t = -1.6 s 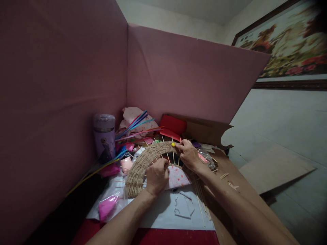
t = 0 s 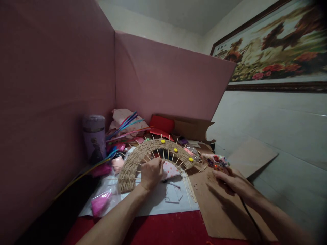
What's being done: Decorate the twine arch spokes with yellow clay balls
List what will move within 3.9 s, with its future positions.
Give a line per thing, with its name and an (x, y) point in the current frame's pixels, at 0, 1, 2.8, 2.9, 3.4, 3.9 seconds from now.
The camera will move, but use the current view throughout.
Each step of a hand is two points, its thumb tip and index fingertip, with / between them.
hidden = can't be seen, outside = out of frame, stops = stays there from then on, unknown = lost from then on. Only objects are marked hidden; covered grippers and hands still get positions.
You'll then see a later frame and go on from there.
floral hot glue gun: (219, 164) hidden hidden (157, 152) stops
left hand: (163, 161)/(162, 165) (173, 170)/(172, 175) stops

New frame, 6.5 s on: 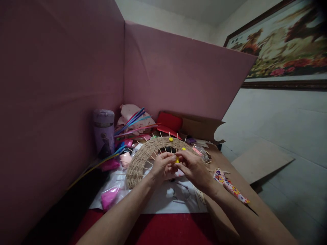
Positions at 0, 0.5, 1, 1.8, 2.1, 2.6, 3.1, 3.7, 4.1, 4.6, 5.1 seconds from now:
yellow clay lump: (176, 161) (173, 163) (174, 162) (173, 165) (170, 166) (169, 168) (171, 168) (171, 169) (171, 170) (165, 162) (165, 162)
small yellow clay ball: hidden hidden hidden hidden (179, 162) (181, 159) (177, 157) (180, 158) (180, 161) (185, 155) (186, 159)
left hand: (178, 156)/(176, 157) (177, 158)/(174, 158) (179, 160)/(174, 159) (179, 162)/(175, 160) (176, 162)/(173, 160) (177, 153)/(175, 160) (179, 155)/(176, 161) (181, 156)/(176, 164) (180, 157)/(176, 164) (170, 152)/(170, 155) (172, 155)/(170, 155)
right hand: (178, 163)/(174, 158) (176, 161)/(174, 161) (178, 164)/(176, 161) (178, 164)/(177, 165) (177, 163)/(178, 165) (184, 157)/(181, 157) (179, 158)/(174, 156) (179, 159)/(177, 158) (178, 161)/(178, 161) (186, 155)/(187, 158) (182, 158)/(181, 160)

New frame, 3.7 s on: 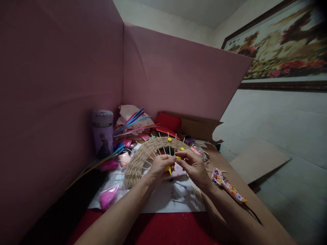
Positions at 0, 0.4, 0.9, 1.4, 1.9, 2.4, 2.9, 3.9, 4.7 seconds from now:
yellow clay lump: (169, 169) (169, 170) (164, 161) (164, 162) (163, 159) (164, 162) (166, 165) stops
left hand: (179, 156)/(174, 163) (179, 157)/(175, 164) (168, 152)/(168, 155) (170, 155)/(168, 154) (172, 156)/(171, 153) (166, 146)/(163, 160) (173, 150)/(172, 162) (173, 152)/(173, 161) (172, 152)/(171, 159)
right hand: (177, 158)/(176, 157) (176, 160)/(176, 160) (184, 154)/(185, 157) (180, 157)/(179, 159) (184, 153)/(179, 155) (181, 152)/(180, 156) (174, 158)/(173, 158) stops

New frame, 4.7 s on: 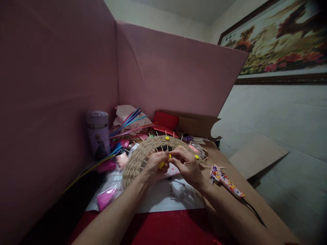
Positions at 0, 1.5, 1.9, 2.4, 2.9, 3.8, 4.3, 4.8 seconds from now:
small yellow clay ball: (170, 157) (163, 150) stops
left hand: (169, 150)/(169, 158) (162, 146)/(163, 153) stops
right hand: (171, 158)/(169, 157) (163, 151)/(163, 150) (163, 151)/(162, 151) (164, 152)/(164, 151) stops

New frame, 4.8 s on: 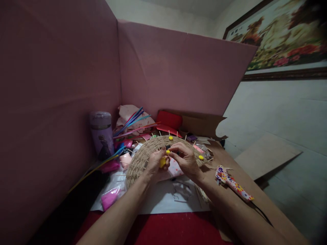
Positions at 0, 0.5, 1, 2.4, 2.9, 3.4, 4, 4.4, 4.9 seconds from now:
small yellow clay ball: (168, 152) (169, 152) (163, 147) (157, 147) stops
left hand: (167, 147)/(167, 156) (168, 148)/(168, 156) (147, 139)/(148, 140) (147, 145)/(149, 142) stops
right hand: (169, 152)/(168, 152) (168, 152)/(168, 151) (163, 147)/(162, 147) (161, 148)/(155, 145) (163, 154)/(156, 148) (165, 146)/(163, 146) (163, 150)/(160, 146) (158, 149)/(157, 147) (159, 151)/(156, 150)

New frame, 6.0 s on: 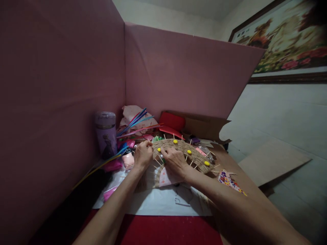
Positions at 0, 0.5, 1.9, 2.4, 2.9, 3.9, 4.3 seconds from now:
twine arch fan with wooden spokes: (168, 144) (168, 144) (168, 144) (179, 150) (187, 151) (184, 152) (184, 152)
floral hot glue gun: (230, 182) (230, 182) (236, 185) (264, 185) (245, 188) (208, 163) (218, 169)
left hand: (150, 147)/(153, 145) (150, 146)/(153, 144) (162, 151)/(161, 153) (145, 154)/(143, 153) (160, 154)/(159, 151) (171, 160)/(164, 166) (167, 155)/(163, 160)
right hand: (167, 157)/(162, 150) (165, 157)/(160, 152) (240, 191)/(229, 177) (257, 191)/(254, 181) (217, 184)/(220, 191) (191, 162)/(195, 165) (194, 166)/(199, 175)

